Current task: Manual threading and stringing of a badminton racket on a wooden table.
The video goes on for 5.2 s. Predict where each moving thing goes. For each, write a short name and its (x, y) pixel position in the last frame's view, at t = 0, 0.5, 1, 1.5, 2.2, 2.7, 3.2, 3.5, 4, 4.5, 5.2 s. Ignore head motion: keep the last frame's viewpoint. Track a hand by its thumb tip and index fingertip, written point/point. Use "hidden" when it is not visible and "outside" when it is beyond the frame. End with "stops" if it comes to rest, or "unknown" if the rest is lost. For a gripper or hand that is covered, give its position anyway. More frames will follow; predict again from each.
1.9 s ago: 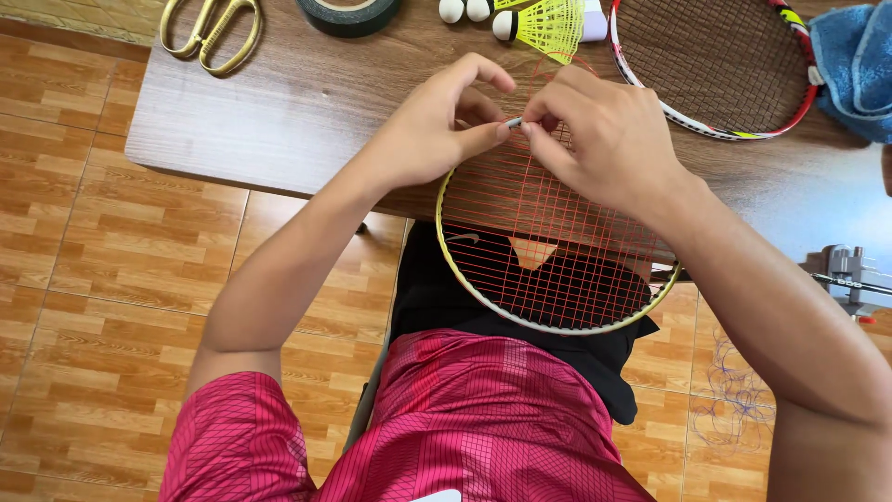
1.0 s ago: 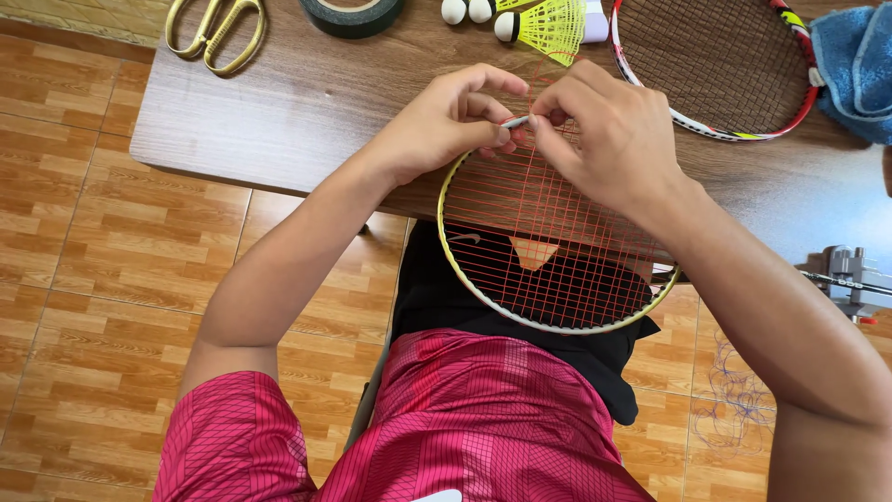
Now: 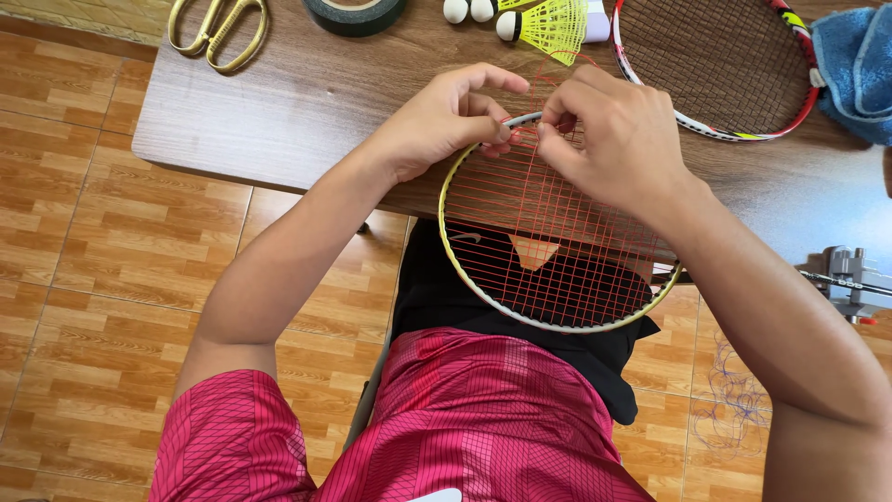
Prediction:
red racket string: (534, 130) (534, 130) (527, 129) (526, 130) (506, 134) (504, 136) (503, 136) (507, 137) (505, 139) stops
left hand: (502, 131)/(523, 89) (501, 129)/(521, 85) (499, 134)/(519, 96) (502, 130)/(515, 96) (500, 142)/(522, 99) (492, 146)/(518, 98) (493, 142)/(519, 98) (492, 143)/(517, 96) (494, 152)/(522, 101) (497, 160)/(509, 86) (494, 165)/(487, 148)
right hand: (546, 131)/(560, 126) (551, 133)/(564, 129) (541, 132)/(549, 126) (538, 131)/(549, 125) (519, 148)/(516, 130) stops

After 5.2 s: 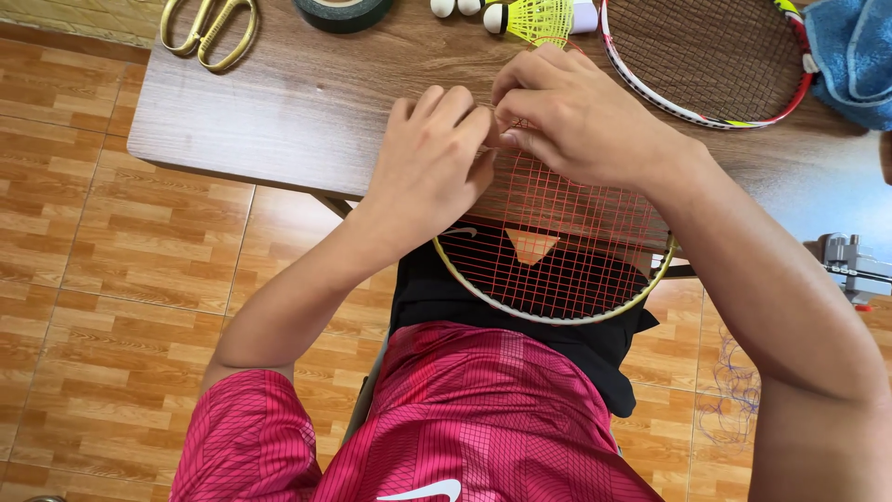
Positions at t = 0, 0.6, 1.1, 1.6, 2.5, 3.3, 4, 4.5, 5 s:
red racket string: (500, 135) (508, 137) (520, 136) (496, 156) (498, 161) (504, 161) (494, 156) (492, 167) (500, 167)
left hand: (487, 156)/(480, 139) (480, 156)/(468, 156) (486, 174)/(472, 169) (476, 190)/(479, 175) (470, 169)/(457, 158) (481, 171)/(463, 161) (482, 174)/(468, 157) (480, 173)/(465, 160) (506, 186)/(490, 176)
right hand: (510, 142)/(511, 124) (521, 145)/(512, 123) (524, 143)/(512, 125) (520, 169)/(513, 145) (513, 168)/(519, 157) (519, 172)/(522, 163) (509, 164)/(509, 157) (513, 182)/(504, 176) (505, 165)/(513, 163)

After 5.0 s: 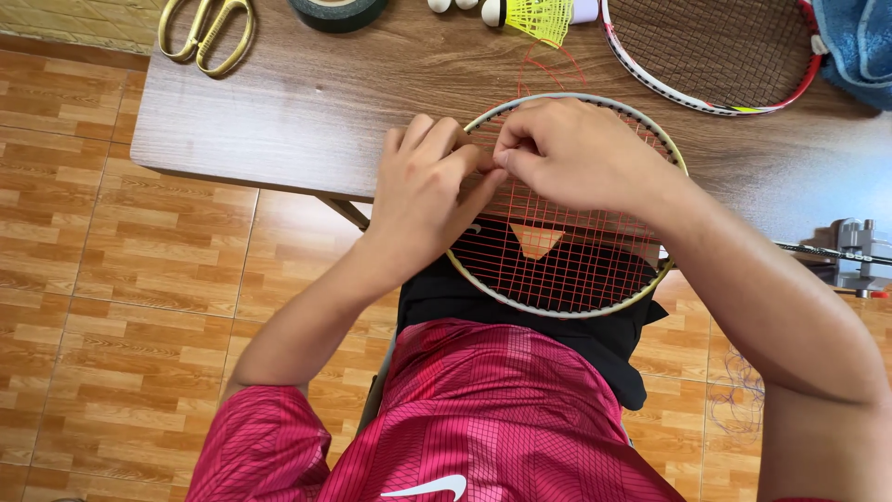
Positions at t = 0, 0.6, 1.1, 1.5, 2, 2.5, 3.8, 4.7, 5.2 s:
left hand: (503, 181)/(486, 171) (481, 171)/(473, 171) (486, 180)/(474, 177) (492, 179)/(478, 176) (497, 178)/(482, 180) (497, 175)/(484, 177) (494, 188)/(474, 187) (491, 184)/(478, 183) (493, 195)/(484, 189)
right hand: (500, 160)/(509, 158) (605, 400)/(580, 379) (511, 263)/(516, 232) (489, 214)/(485, 184) (489, 215)/(481, 191) (493, 231)/(498, 184) (494, 208)/(493, 199) (494, 207)/(495, 188) (494, 208)/(490, 200)

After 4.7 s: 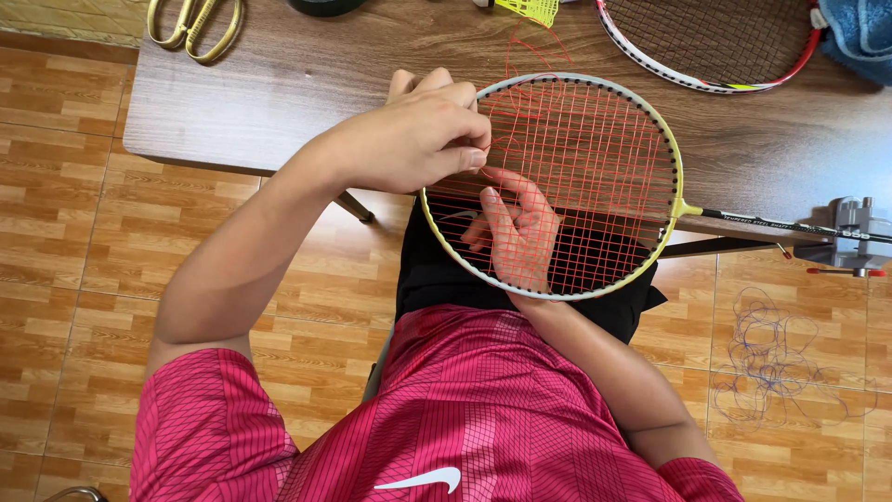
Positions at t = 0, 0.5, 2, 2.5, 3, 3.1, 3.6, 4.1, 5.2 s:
red racket string: (502, 142) (502, 144) (495, 143) (495, 141) (495, 142) (494, 142) (491, 143) (485, 144) (482, 145)
left hand: (479, 166)/(466, 167) (482, 178)/(473, 173) (473, 207)/(475, 194) (474, 198)/(470, 190) (473, 202)/(468, 196) (472, 206)/(470, 197) (471, 223)/(469, 212) (467, 216)/(462, 204) (460, 230)/(461, 219)
right hand: (485, 192)/(487, 173) (486, 193)/(482, 185) (493, 208)/(491, 197) (488, 210)/(487, 193) (483, 210)/(482, 203) (486, 214)/(484, 207) (493, 217)/(494, 205) (488, 221)/(487, 208) (488, 225)/(488, 215)

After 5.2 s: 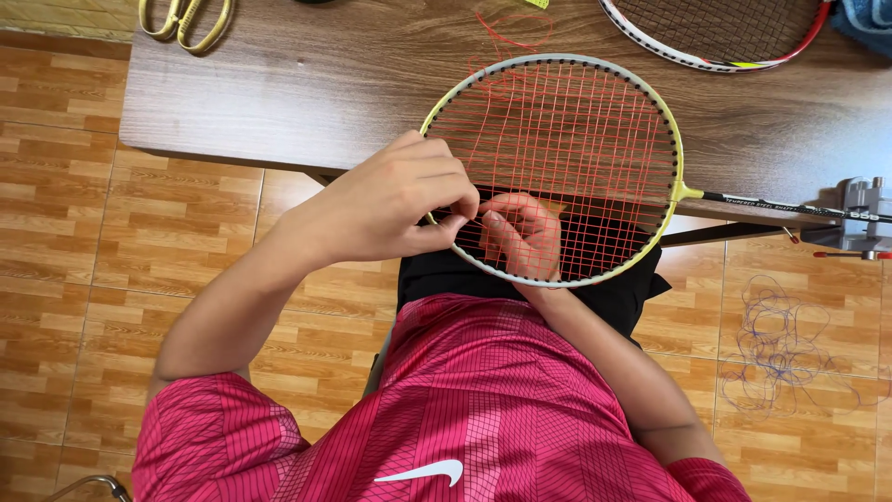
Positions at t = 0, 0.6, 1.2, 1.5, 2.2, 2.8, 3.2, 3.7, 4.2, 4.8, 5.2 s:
red racket string: (479, 137) (474, 137) (474, 138) (471, 138) (476, 138) (477, 139) (474, 143) (478, 144) (490, 146) (490, 150) (497, 153)
left hand: (457, 226)/(458, 215) (452, 229)/(450, 217) (451, 229)/(445, 221) (457, 238)/(461, 222) (457, 233)/(450, 228) (462, 233)/(457, 228) (457, 243)/(454, 233) (463, 257)/(467, 239) (469, 266)/(465, 265) (463, 273)/(455, 278) (464, 270)/(454, 265)
right hand: (489, 218)/(489, 209) (476, 229)/(476, 222) (477, 231)/(478, 226) (480, 231)/(482, 224) (484, 236)/(483, 226) (480, 243)/(479, 236) (481, 236)/(478, 233) (479, 241)/(477, 240) (467, 319)/(465, 311) (479, 297)/(462, 273) (496, 273)/(495, 257)

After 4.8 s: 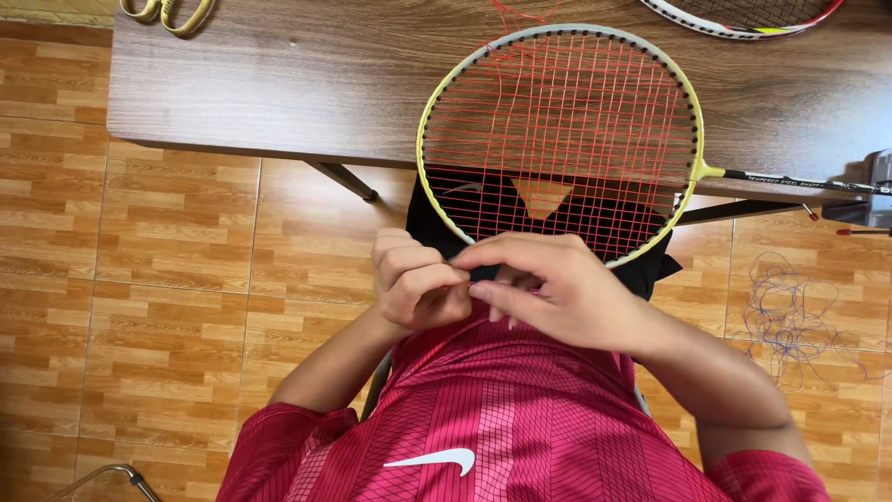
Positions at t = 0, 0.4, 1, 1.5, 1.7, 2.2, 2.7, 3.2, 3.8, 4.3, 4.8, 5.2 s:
left hand: (466, 266)/(457, 271) (467, 263)/(456, 257) (419, 164)/(414, 120) (422, 157)/(424, 110) (422, 157)/(424, 111) (421, 156)/(423, 112) (452, 237)/(457, 234) (471, 251)/(469, 244) (471, 250)/(471, 240) (475, 251)/(472, 239) (474, 256)/(475, 246) (461, 272)/(461, 270)
right hand: (483, 290)/(465, 266) (501, 265)/(499, 248) (505, 241)/(506, 229) (496, 234)/(501, 223) (492, 229)/(502, 223) (486, 237)/(499, 229) (489, 239)/(500, 231) (488, 237)/(500, 232) (489, 236)/(501, 232) (488, 237)/(501, 232) (483, 245)/(490, 235) (475, 271)/(469, 246)

